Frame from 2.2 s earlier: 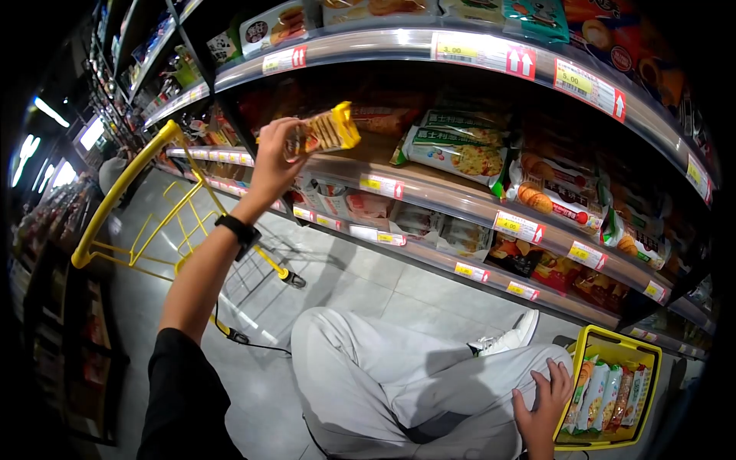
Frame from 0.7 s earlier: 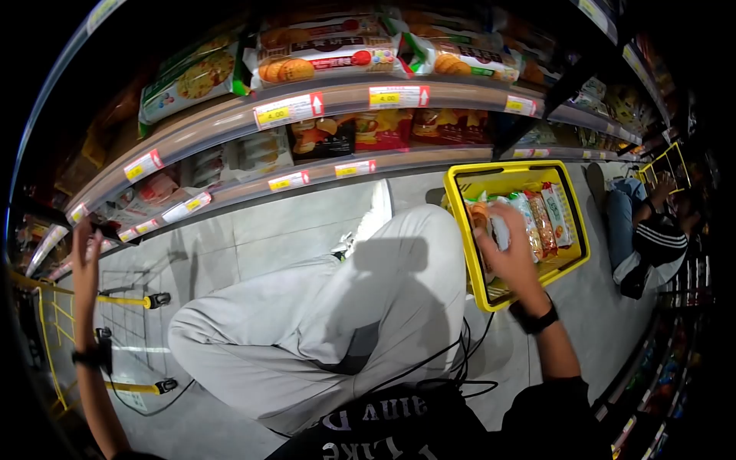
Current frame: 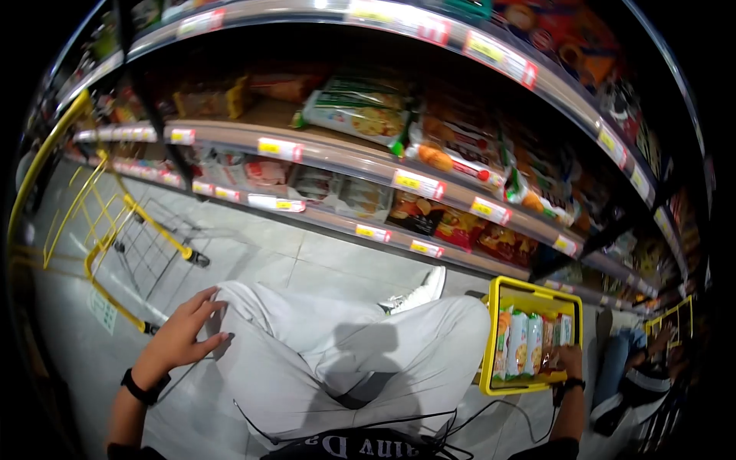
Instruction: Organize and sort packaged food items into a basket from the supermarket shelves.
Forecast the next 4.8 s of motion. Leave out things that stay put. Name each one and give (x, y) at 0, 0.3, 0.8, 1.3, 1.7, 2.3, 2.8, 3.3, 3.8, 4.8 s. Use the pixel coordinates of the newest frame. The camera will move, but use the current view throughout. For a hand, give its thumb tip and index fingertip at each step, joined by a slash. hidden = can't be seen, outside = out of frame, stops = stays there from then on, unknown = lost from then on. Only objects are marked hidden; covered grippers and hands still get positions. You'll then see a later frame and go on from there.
white fruit biscuit pack: (565, 333) (568, 315) (373, 351) (335, 362) (341, 350) (346, 351) (351, 342) (344, 354) (355, 358) (614, 285)
left hand: (225, 337)/(222, 302) (252, 362)/(254, 326) (347, 374)/(353, 324) (323, 376)/(329, 343) (336, 405)/(337, 371) outside/(393, 430) (323, 362)/(333, 311) (305, 363)/(312, 324) (320, 375)/(324, 342) (287, 347)/(282, 329)
right hand: (556, 345)/(557, 350) (564, 328)/(570, 332) (414, 366)/(422, 338) (373, 378)/(371, 344) (387, 371)/(391, 341) (383, 373)/(392, 351) (389, 372)/(399, 343) (394, 378)/(400, 346) (394, 373)/(401, 342) (617, 302)/(627, 283)

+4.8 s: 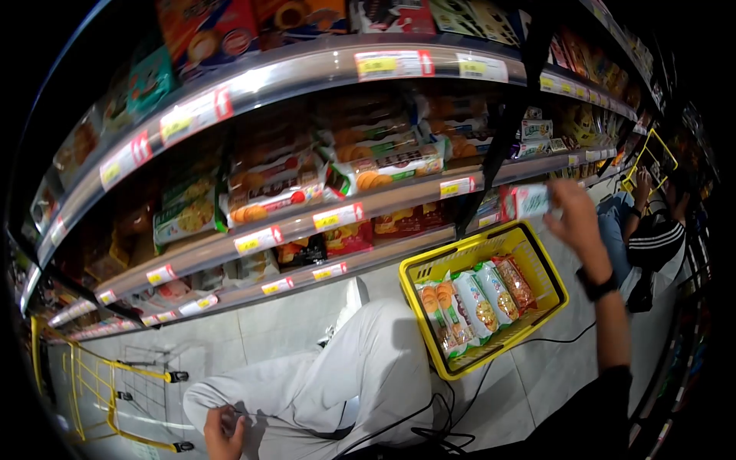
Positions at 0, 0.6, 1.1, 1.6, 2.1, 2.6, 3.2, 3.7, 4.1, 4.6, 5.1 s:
green and white scallion cracker pack: (497, 293) (497, 293) (497, 293) (497, 293) (497, 293) (498, 290) (326, 359) (234, 394) (213, 325) (243, 306) (245, 310)
left hand: (244, 420)/(232, 408) (240, 404)/(238, 401) (240, 403)/(236, 400) (239, 407)/(234, 401) (231, 419)/(225, 412) (218, 422)/(213, 417) (254, 436)/(232, 405) (231, 414)/(225, 385) (184, 343)/(204, 326) (195, 327)/(216, 310) (205, 323)/(226, 307)
right hand: (551, 211)/(550, 184) (543, 114)/(542, 100) (536, 118)/(534, 100) (505, 282)/(512, 272) (487, 293)/(498, 283) (495, 290)/(512, 284) (331, 378)/(346, 335) (265, 403)/(238, 370) (238, 335)/(248, 268) (270, 300)/(271, 286) (271, 301)/(272, 295)

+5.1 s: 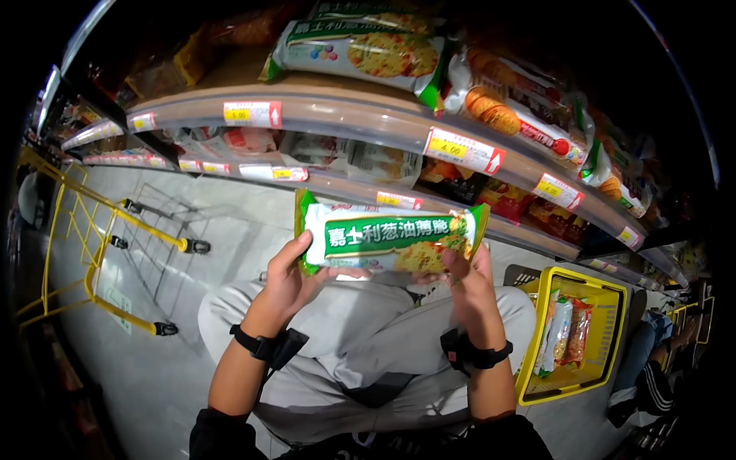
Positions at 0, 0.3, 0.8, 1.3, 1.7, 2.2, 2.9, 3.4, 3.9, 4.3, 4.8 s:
green and white scallion cracker pack: (391, 238) (387, 236) (388, 235) (391, 225) (399, 224) (415, 235) outside outside outside stops
left hand: (306, 227)/(344, 211) (308, 226)/(344, 214) (308, 224)/(346, 217) (310, 228)/(353, 222) (312, 256)/(355, 222) (390, 274)/(421, 210) (365, 17)/outside (396, 19)/outside (272, 365)/(289, 313) (273, 387)/(249, 339) (271, 381)/(247, 332)
right hand: (444, 248)/(432, 231) (444, 245)/(431, 232) (443, 244)/(432, 231) (462, 229)/(430, 226) (474, 224)/(442, 220) (455, 240)/(448, 215) (449, 255)/(428, 240) (469, 237)/(448, 233) (513, 223)/(497, 218) (537, 259)/(529, 261) (556, 339)/(565, 327)

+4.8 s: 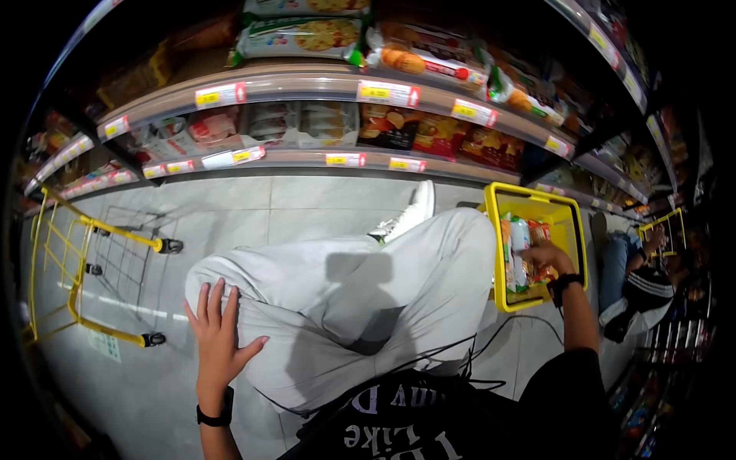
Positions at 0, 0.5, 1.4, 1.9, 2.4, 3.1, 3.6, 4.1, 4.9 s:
green and white scallion cracker pack: (305, 5) (305, 5) (305, 5) (305, 5) outside outside outside outside hidden
green and white scallion cracker pack: (521, 247) (532, 248) (262, 314) (302, 298) (176, 86) (203, 109) (211, 105) (202, 101) outside
left hand: (265, 337)/(234, 287) (259, 337)/(230, 291) (281, 341)/(273, 305) (308, 336)/(286, 287) (144, 96)/(177, 91) (174, 106)/(197, 106) (185, 102)/(208, 101) (182, 98)/(206, 94) (162, 106)/(184, 84)
right hand: (520, 252)/(526, 243) (529, 245)/(537, 250) (304, 345)/(278, 296) (333, 325)/(319, 262) (303, 25)/outside outside outside outside outside

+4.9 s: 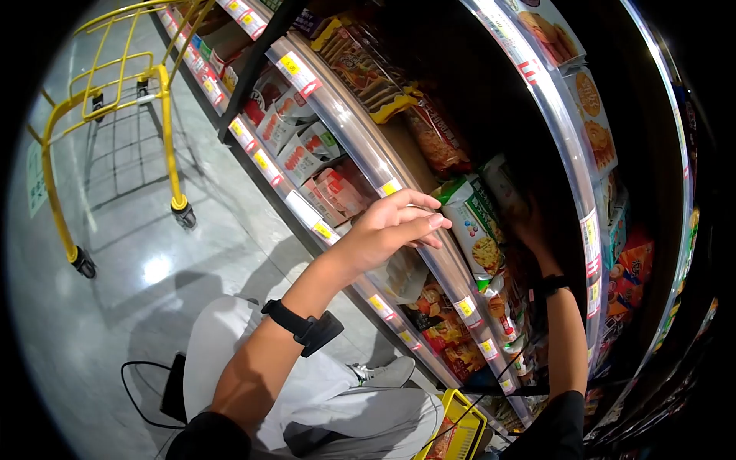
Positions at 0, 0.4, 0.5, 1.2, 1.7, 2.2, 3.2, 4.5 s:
white round-biscuit pack with green ends: hidden hidden hidden (429, 426) (427, 432) (501, 430) (524, 329) hidden
left hand: (436, 213)/(440, 204) (434, 217)/(438, 209) (435, 221)/(438, 211) (513, 430)/(488, 367) (362, 459)/(352, 435) outside/(396, 435) (500, 346)/(531, 315) (537, 315)/(542, 306)
right hand: (503, 209)/(523, 184) (515, 237)/(529, 218) (517, 279)/(528, 260) (433, 431)/(433, 432) (429, 432)/(433, 430) (490, 435)/(510, 423) (442, 453)/(449, 449) (420, 459)/(425, 459)

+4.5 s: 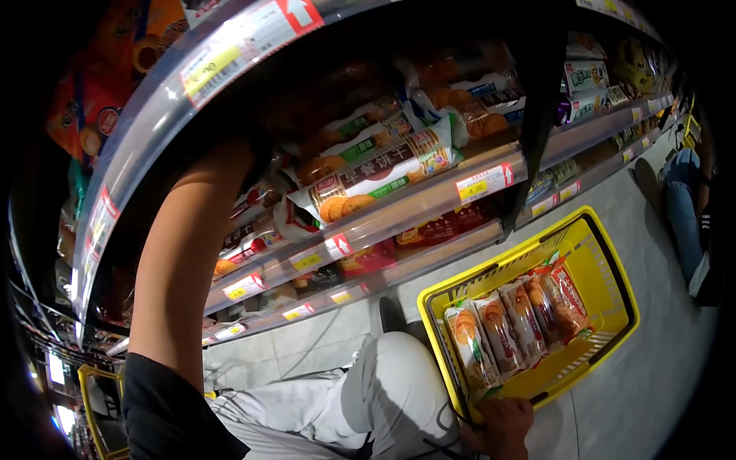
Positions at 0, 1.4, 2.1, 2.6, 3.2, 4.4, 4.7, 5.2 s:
white round-biscuit pack with green ends: (470, 347) (491, 337) (452, 321) (264, 424) (260, 430) (300, 203) (323, 135) hidden
left hand: (346, 93)/(347, 72) (249, 450)/(221, 423) (245, 444)/(220, 421) outside/(218, 438) (245, 444)/(253, 435) (229, 430)/(234, 424) (226, 434)/(233, 427) (219, 431)/(231, 422)
right hand: (462, 420)/(483, 408) (472, 353)/(492, 349) (369, 398)/(401, 357) (229, 447)/(241, 426) (254, 459)/(226, 440) (286, 131)/(284, 94) (330, 157)/(321, 126) (529, 289)/(539, 276)

